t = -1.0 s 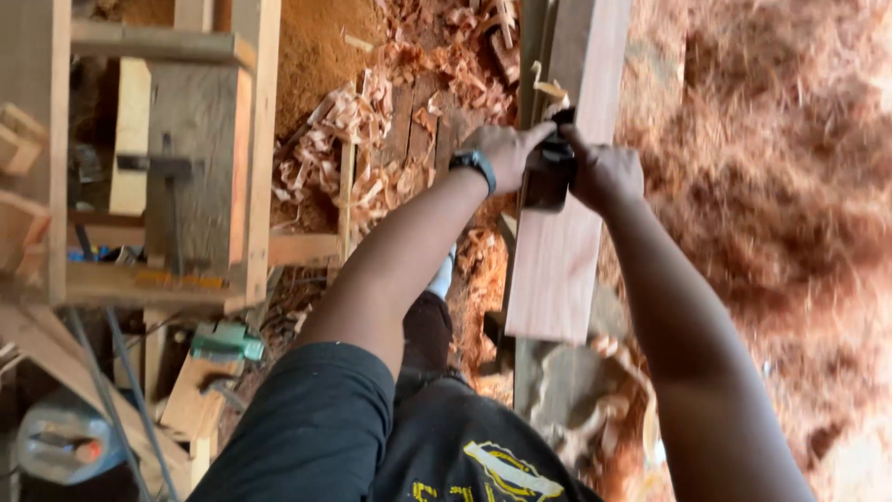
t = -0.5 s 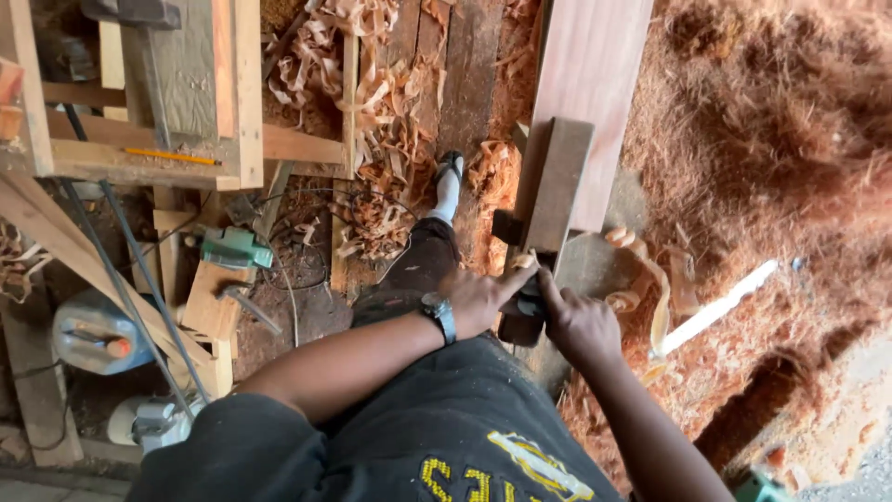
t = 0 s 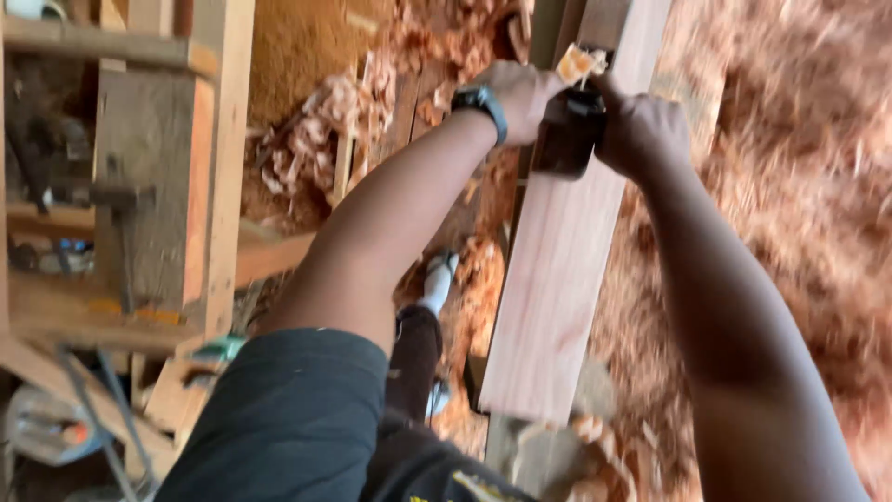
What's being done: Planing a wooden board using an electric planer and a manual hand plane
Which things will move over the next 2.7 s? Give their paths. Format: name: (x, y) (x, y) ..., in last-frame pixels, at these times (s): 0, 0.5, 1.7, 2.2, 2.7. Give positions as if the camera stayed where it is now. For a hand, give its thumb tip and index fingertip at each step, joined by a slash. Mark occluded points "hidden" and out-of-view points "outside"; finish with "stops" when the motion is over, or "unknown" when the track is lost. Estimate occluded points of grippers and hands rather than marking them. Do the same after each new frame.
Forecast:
long wooden hand plane: (588, 59) outside (574, 196) outside (560, 199)
left hand: (536, 116)/(566, 82) (545, 4)/outside (519, 247)/(567, 209) (559, 28)/outside (506, 258)/(551, 224)
right hand: (604, 118)/(595, 85) (625, 26)/outside (584, 261)/(568, 213) (632, 32)/outside (571, 269)/(558, 230)

